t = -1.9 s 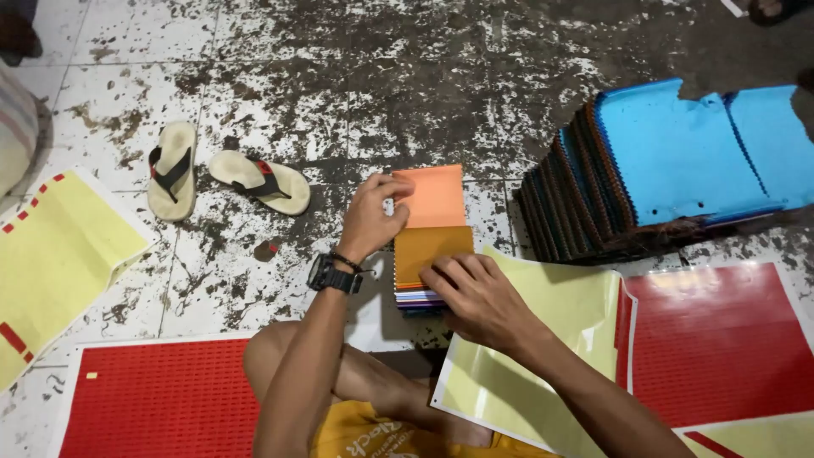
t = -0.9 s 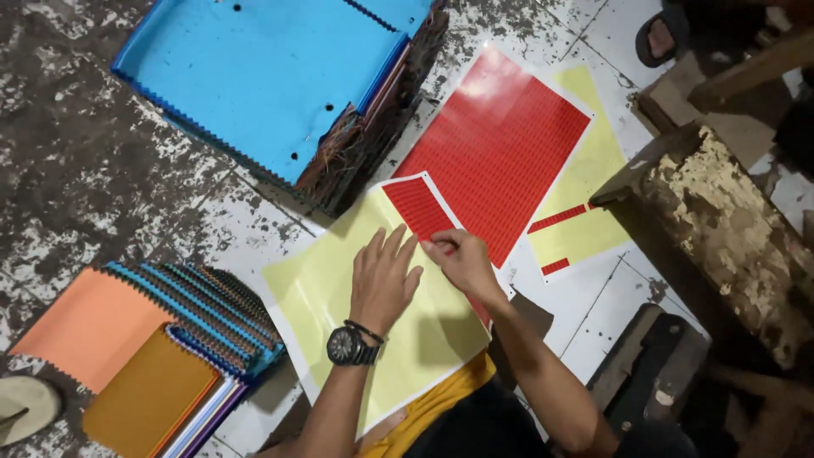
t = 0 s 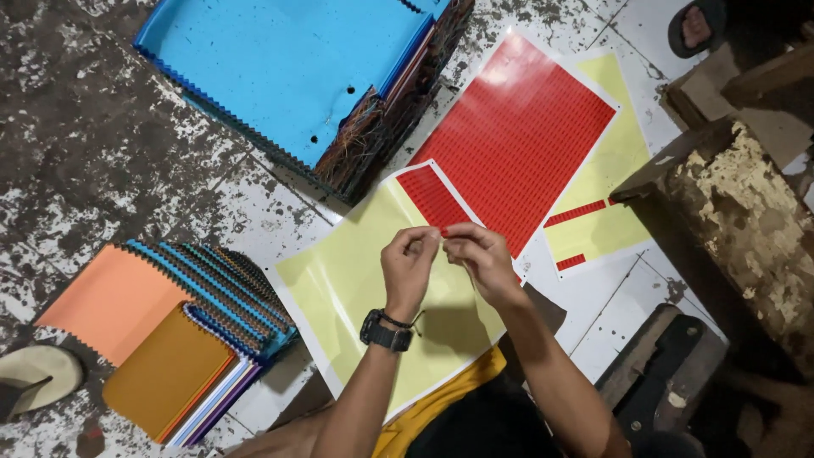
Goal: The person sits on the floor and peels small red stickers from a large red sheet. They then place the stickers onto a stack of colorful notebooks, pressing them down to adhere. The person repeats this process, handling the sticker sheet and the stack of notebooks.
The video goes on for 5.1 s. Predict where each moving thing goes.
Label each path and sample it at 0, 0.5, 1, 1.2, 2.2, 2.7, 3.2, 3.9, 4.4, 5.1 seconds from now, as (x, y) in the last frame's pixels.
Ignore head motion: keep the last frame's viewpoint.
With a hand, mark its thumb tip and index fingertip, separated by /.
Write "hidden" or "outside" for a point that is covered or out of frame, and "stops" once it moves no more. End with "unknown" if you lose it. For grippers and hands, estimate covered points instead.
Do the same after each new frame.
left hand: (438, 235)/(438, 228) (430, 248)/(437, 220) (436, 229)/(420, 208) (427, 226)/(411, 207) (425, 244)/(401, 200) (427, 241)/(405, 196) (420, 231)/(392, 197) (424, 241)/(405, 202) (432, 230)/(399, 196) (421, 219)/(418, 179)
right hand: (450, 245)/(446, 229) (437, 237)/(441, 227) (450, 234)/(443, 220) (447, 231)/(445, 216) (445, 233)/(442, 227) (461, 242)/(452, 235) (430, 232)/(436, 224) (433, 230)/(434, 225) (441, 243)/(430, 229) (430, 228)/(432, 223)

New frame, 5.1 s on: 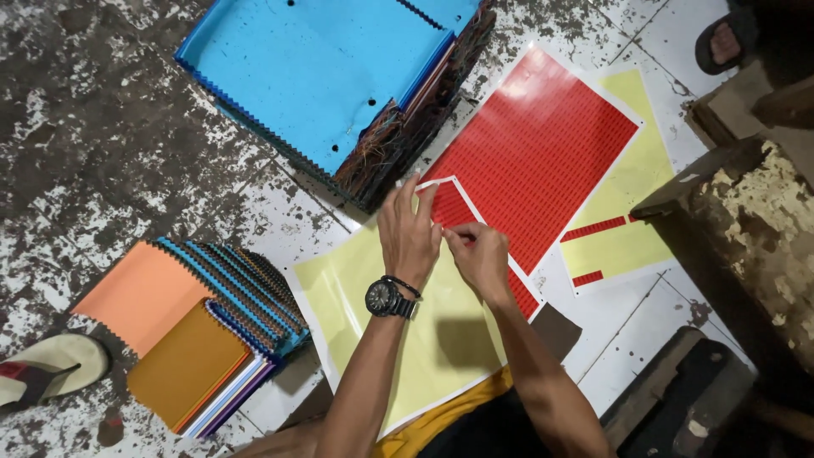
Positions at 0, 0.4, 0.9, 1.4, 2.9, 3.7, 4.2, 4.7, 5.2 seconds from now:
multicolored fabric swatch booklet: (175, 338) (175, 338) (175, 338) (175, 338) (175, 338) (206, 324) (234, 290) stops
small red sticker: hidden hidden hidden hidden (348, 252) (102, 320) (118, 285) (123, 279) (107, 288)
left hand: (436, 227)/(434, 187) (436, 229)/(432, 186) (436, 228)/(431, 181) (416, 207)/(412, 192) (287, 271)/(310, 263) (73, 367)/(75, 346) (132, 315)/(132, 309) (133, 315)/(130, 302) (127, 320)/(116, 290)
right hand: (444, 237)/(447, 232) (446, 236)/(447, 233) (453, 229)/(454, 224) (427, 249)/(429, 251) (360, 261)/(357, 246) (99, 320)/(106, 314) (135, 285)/(131, 283) (157, 277)/(153, 271) (152, 260)/(139, 252)

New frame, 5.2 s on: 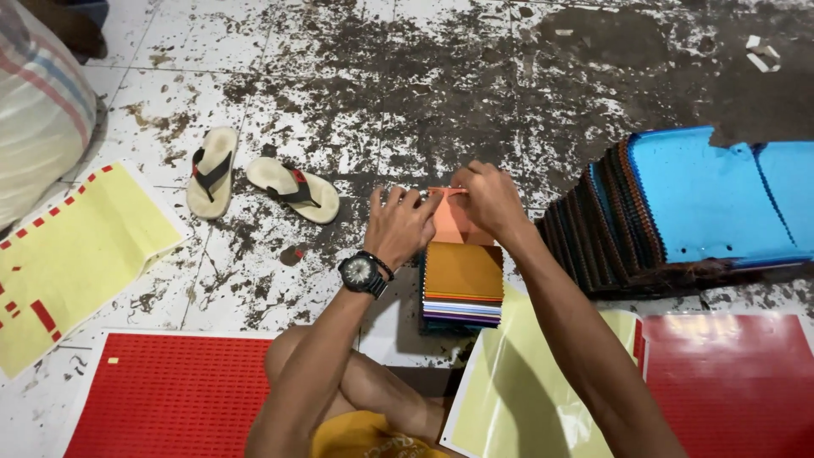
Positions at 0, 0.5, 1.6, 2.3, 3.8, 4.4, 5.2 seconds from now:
left hand: (427, 215)/(438, 196) (425, 218)/(437, 200) (426, 188)/(430, 170) (420, 209)/(427, 202) (416, 185)/(420, 166) (418, 211)/(427, 204) (423, 207)/(432, 201)
right hand: (457, 199)/(457, 189) (458, 190)/(465, 201) (449, 203)/(443, 198) (446, 212)/(442, 207) (448, 205)/(444, 200) (444, 203)/(442, 203) (456, 195)/(466, 198)

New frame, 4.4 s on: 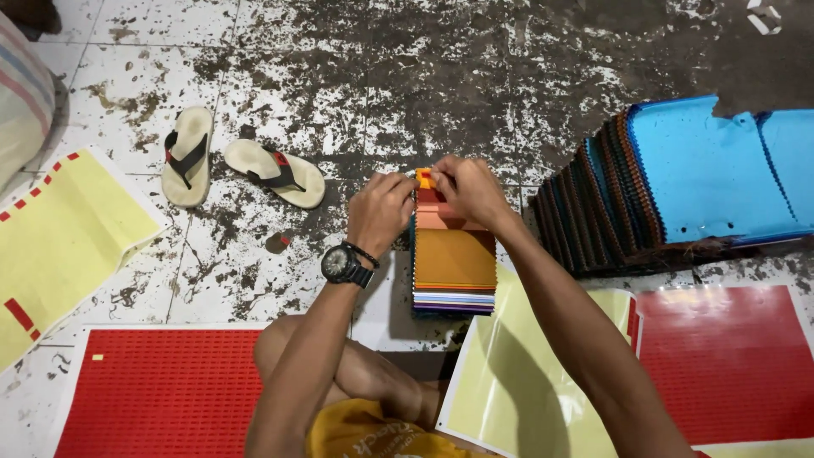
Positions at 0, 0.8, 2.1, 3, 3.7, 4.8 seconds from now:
small red sticker: hidden hidden hidden hidden (421, 201) (425, 176)
left hand: (407, 193)/(417, 186) (412, 189)/(421, 183) (404, 178)/(410, 175) (408, 188)/(421, 184) (425, 158)/(428, 156) (415, 196)/(424, 182)
right hand: (434, 184)/(432, 185) (447, 175)/(457, 178) (435, 191)/(431, 189) (446, 183)/(449, 172) (432, 209)/(425, 200) (434, 191)/(432, 188)

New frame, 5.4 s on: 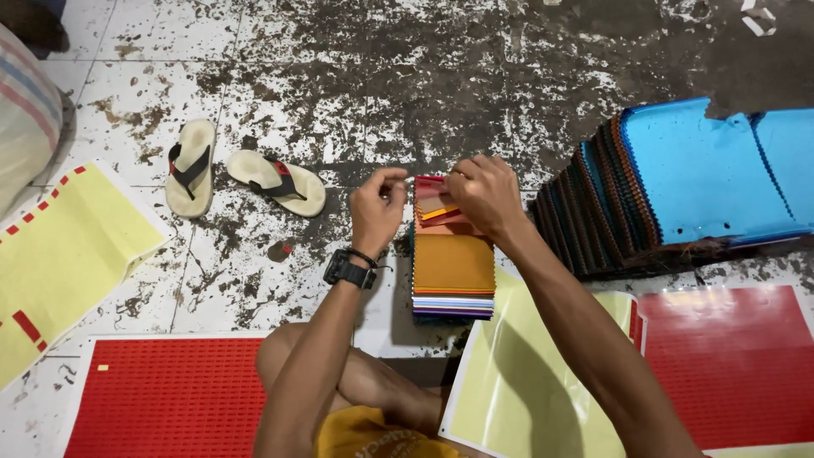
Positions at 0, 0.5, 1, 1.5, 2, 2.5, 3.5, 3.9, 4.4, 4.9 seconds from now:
left hand: (401, 187)/(408, 176) (418, 153)/(431, 156) (410, 190)/(405, 182) (412, 203)/(422, 192) (413, 198)/(427, 189) (401, 205)/(422, 190) (409, 203)/(423, 192) (411, 205)/(423, 191) (407, 208)/(423, 194) (483, 227)/(477, 215)
right hand: (445, 184)/(457, 187) (431, 214)/(422, 211) (434, 193)/(433, 194) (433, 193)/(432, 195) (446, 188)/(446, 184) (457, 212)/(456, 206) (466, 254)/(461, 247) (456, 293)/(447, 271) (463, 311)/(450, 286) (566, 327)/(588, 306)

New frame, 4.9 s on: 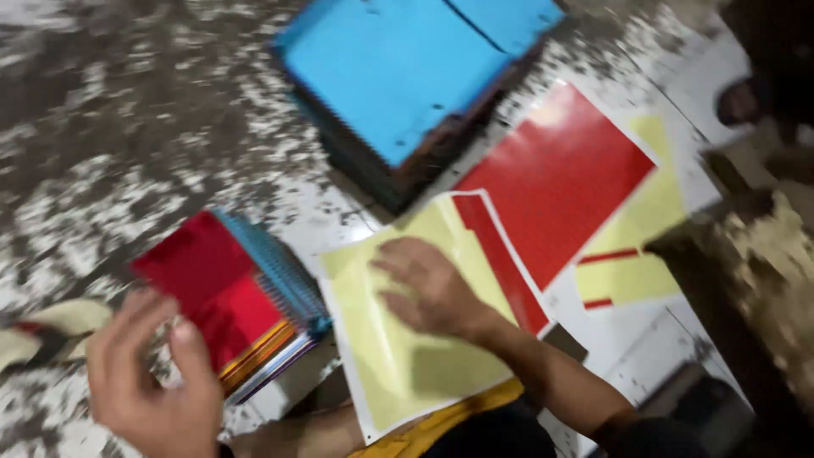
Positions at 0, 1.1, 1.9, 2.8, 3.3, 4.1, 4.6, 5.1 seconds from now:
yellow backing sheet with red stickers: (426, 312) (431, 307) (434, 301) (434, 301) (436, 303) (434, 304) (434, 296) (435, 306)
left hand: (172, 320)/(168, 304) (458, 258)/(456, 228) (457, 224)/(454, 222) (451, 224)/(427, 197) (456, 239)/(433, 198) (451, 234)/(439, 199) (461, 227)/(428, 196) (447, 234)/(432, 208)
right hand: (380, 291)/(376, 263) (458, 237)/(464, 230) (465, 224)/(469, 218) (464, 222)/(467, 212) (455, 225)/(462, 219) (448, 223)/(455, 216) (469, 231)/(462, 221) (445, 217)/(451, 213)

